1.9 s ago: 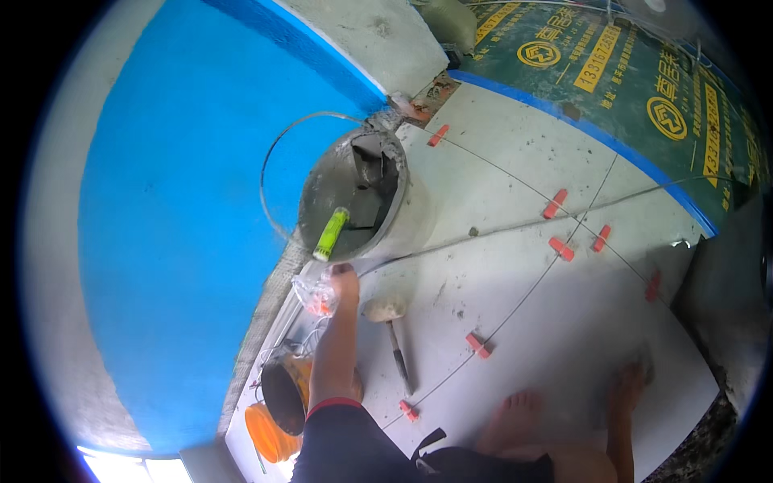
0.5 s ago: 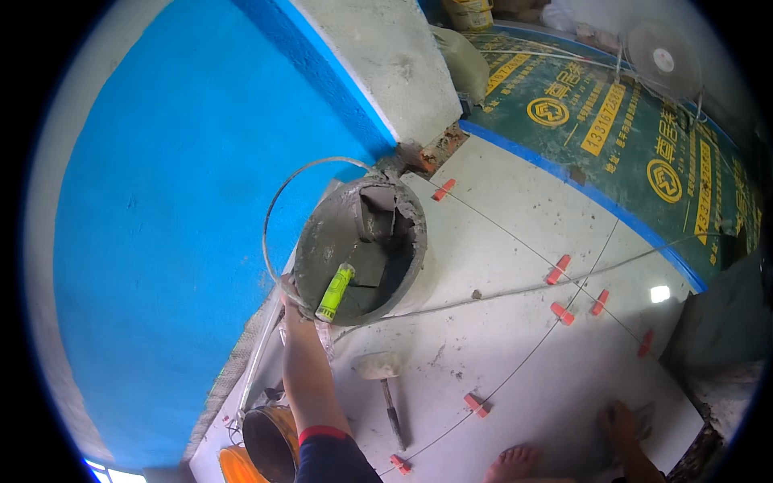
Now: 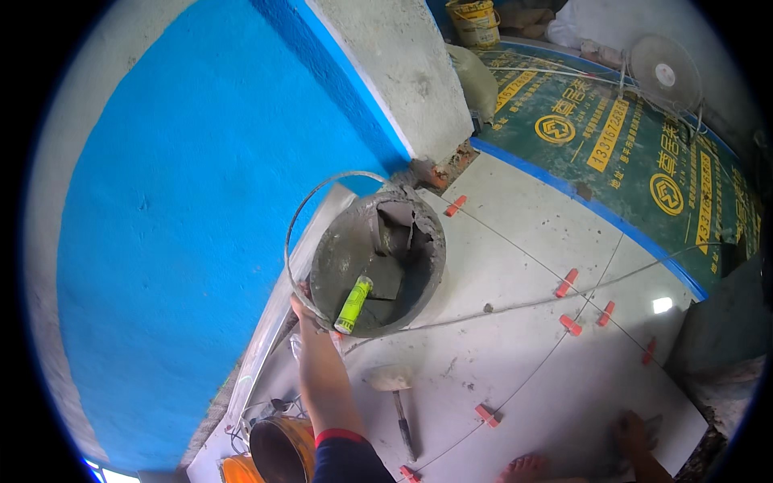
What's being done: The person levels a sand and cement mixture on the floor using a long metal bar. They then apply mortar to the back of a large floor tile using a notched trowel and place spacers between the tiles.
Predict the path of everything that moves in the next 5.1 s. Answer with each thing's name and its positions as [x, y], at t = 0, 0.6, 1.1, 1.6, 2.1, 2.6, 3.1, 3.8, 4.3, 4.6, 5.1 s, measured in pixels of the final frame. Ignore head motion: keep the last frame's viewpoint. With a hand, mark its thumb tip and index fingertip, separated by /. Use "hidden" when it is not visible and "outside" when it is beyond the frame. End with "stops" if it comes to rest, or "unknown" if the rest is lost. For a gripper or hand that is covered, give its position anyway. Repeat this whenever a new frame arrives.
long metal screed bar: [284, 296] [213, 245] [406, 217] hidden hidden hidden hidden outside outside outside outside
left hand: [296, 281]/[302, 281] [227, 265]/[229, 257] [337, 277]/[327, 271] [710, 431]/[712, 395] unknown
right hand: [615, 426]/[624, 420] [611, 418]/[618, 413] [628, 376]/[708, 298] [671, 423]/[751, 358] unknown

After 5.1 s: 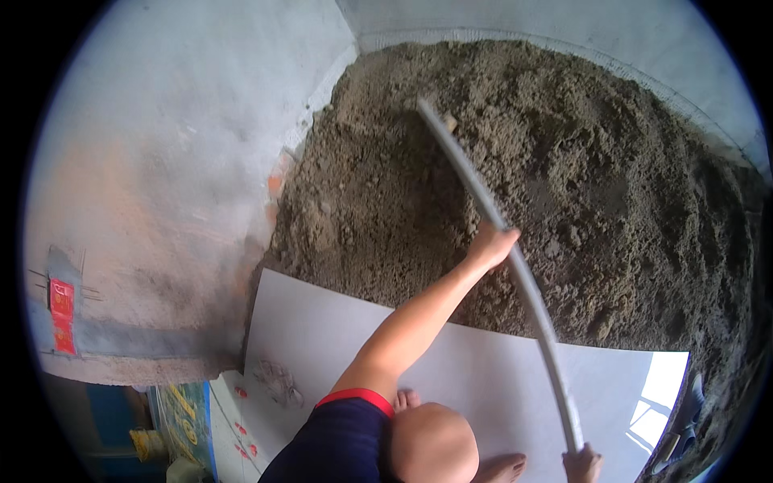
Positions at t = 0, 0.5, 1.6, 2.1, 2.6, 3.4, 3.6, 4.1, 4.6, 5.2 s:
long metal screed bar: [519, 266] [525, 259] [541, 243] [499, 277] [491, 265] [399, 316] [397, 320] [406, 371] [414, 306] [437, 316]
left hand: [522, 232]/[512, 239] [530, 239]/[512, 239] [536, 230]/[516, 222] [494, 265]/[465, 244] [483, 239]/[452, 211] [380, 295]/[372, 294] [383, 305]/[372, 303] [405, 364]/[389, 359] [401, 277]/[375, 255] [438, 308]/[420, 290]
right hand: [564, 459]/[576, 455] [550, 468]/[569, 460] [550, 461]/[562, 465] [551, 468]/[558, 465] [553, 446]/[559, 441] [556, 426]/[559, 418] [561, 429]/[563, 421] [588, 436]/[592, 427] [547, 422]/[556, 420] [566, 450]/[569, 437]

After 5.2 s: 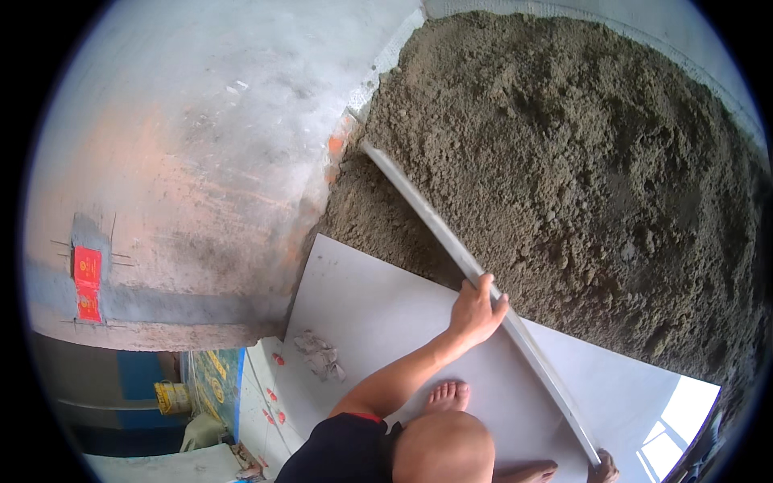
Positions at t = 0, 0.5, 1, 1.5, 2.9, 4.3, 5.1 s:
long metal screed bar: [500, 304] [577, 251] [534, 229] [523, 246] [508, 266] [469, 343] [476, 381]
left hand: [506, 297]/[489, 275] [584, 235]/[570, 215] [537, 211]/[526, 199] [521, 234]/[525, 241] [497, 258]/[503, 256] [464, 349]/[471, 347] [482, 398]/[492, 393]
right hand: [592, 463]/[599, 449] [579, 444]/[589, 437] [575, 422]/[585, 421] [569, 447]/[581, 433] [591, 443]/[598, 428] [604, 458]/[606, 446] [642, 449]/[644, 439]

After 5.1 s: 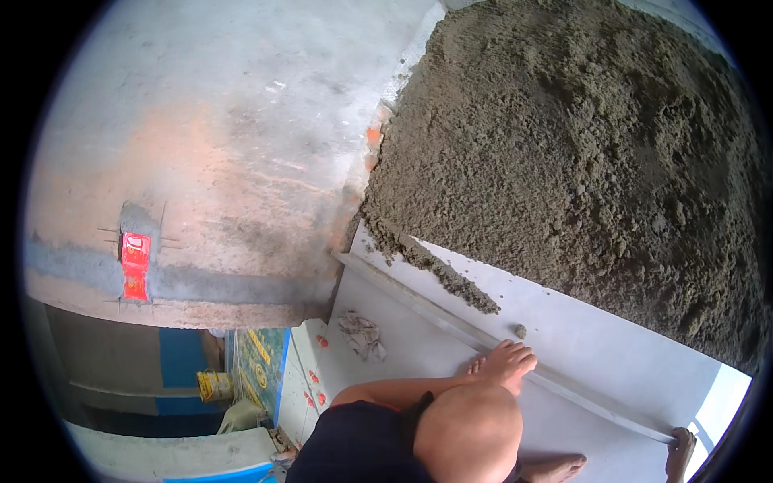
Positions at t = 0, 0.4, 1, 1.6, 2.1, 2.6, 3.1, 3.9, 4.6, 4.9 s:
long metal screed bar: [513, 360] [514, 333] [525, 279] [540, 252] [523, 267] [537, 242] [509, 268] [511, 167] [481, 228] [484, 219]
left hand: [517, 375]/[527, 369] [518, 344]/[525, 336] [514, 265]/[518, 263] [522, 225]/[529, 226] [507, 249]/[515, 247] [518, 211]/[526, 209] [495, 249]/[498, 234] [513, 156]/[494, 122] [496, 252]/[492, 221] [496, 226]/[490, 197]
right hand: [673, 443]/[677, 431] [666, 441]/[671, 429] [631, 434]/[639, 422] [610, 432]/[619, 429] [610, 438]/[619, 434] [582, 428]/[594, 430] [578, 438]/[585, 436] [563, 359]/[567, 348] [510, 433]/[529, 428] [514, 420]/[523, 425]

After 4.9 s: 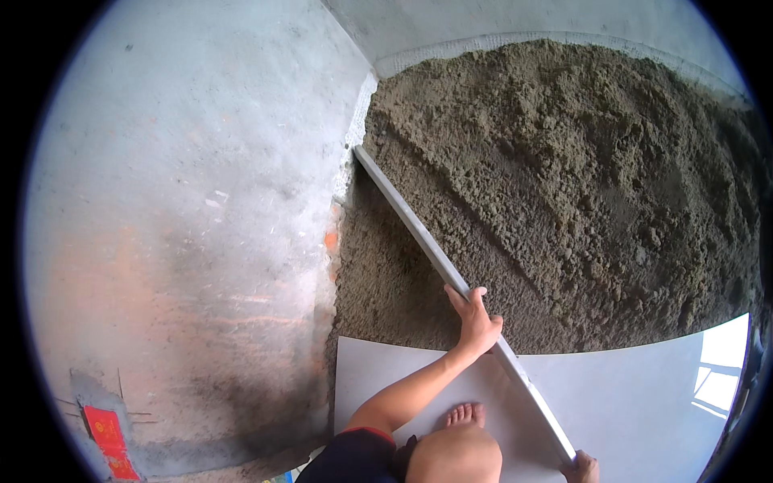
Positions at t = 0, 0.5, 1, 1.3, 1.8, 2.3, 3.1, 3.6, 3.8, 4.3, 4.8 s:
long metal screed bar: [476, 308] [468, 290] [473, 304] [474, 307] [506, 305] [579, 313] [603, 320] [592, 383] [595, 404] [652, 363] [636, 358]
left hand: [493, 313]/[481, 286] [481, 286]/[470, 263] [492, 314]/[482, 289] [493, 314]/[481, 289] [522, 309]/[517, 285] [598, 366]/[603, 344] [623, 353]/[628, 332] [610, 382]/[607, 345] [608, 419]/[611, 389] [667, 380]/[669, 343] [655, 394]/[664, 354]
right hand: [564, 465]/[573, 464] [548, 454]/[558, 455] [562, 466]/[571, 463] [561, 466]/[570, 459] [569, 471]/[577, 463] outside outside outside outside outside outside

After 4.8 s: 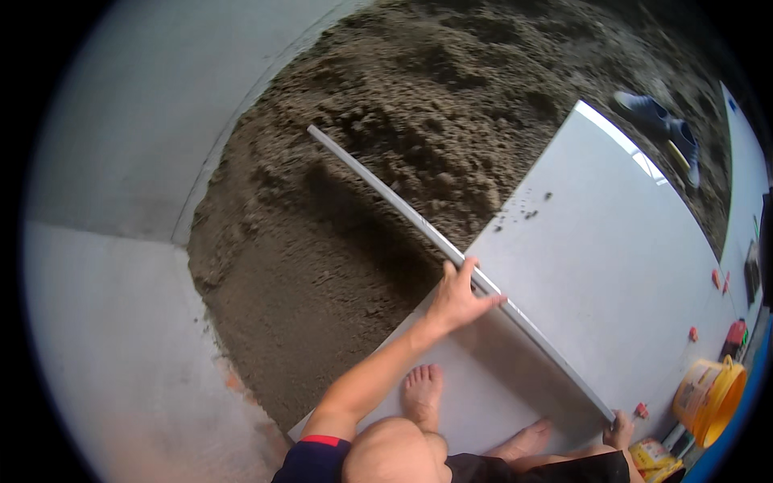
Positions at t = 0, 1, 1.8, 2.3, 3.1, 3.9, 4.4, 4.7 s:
long metal screed bar: [476, 275] [514, 258] [552, 219] [592, 209] [625, 211] [559, 176] [518, 234] [523, 197]
left hand: [502, 299]/[476, 261] [553, 290]/[533, 255] [570, 226]/[563, 201] [599, 204]/[596, 184] [635, 213]/[632, 192] [575, 180]/[563, 160] [536, 280]/[541, 257] [522, 224]/[526, 207]
right hand: [607, 425]/[611, 414] [592, 446]/[600, 436] [593, 419]/[603, 405] [611, 403]/[623, 386] [616, 406]/[625, 396] [605, 374]/[618, 373] [606, 414]/[618, 415] [604, 384]/[617, 383]

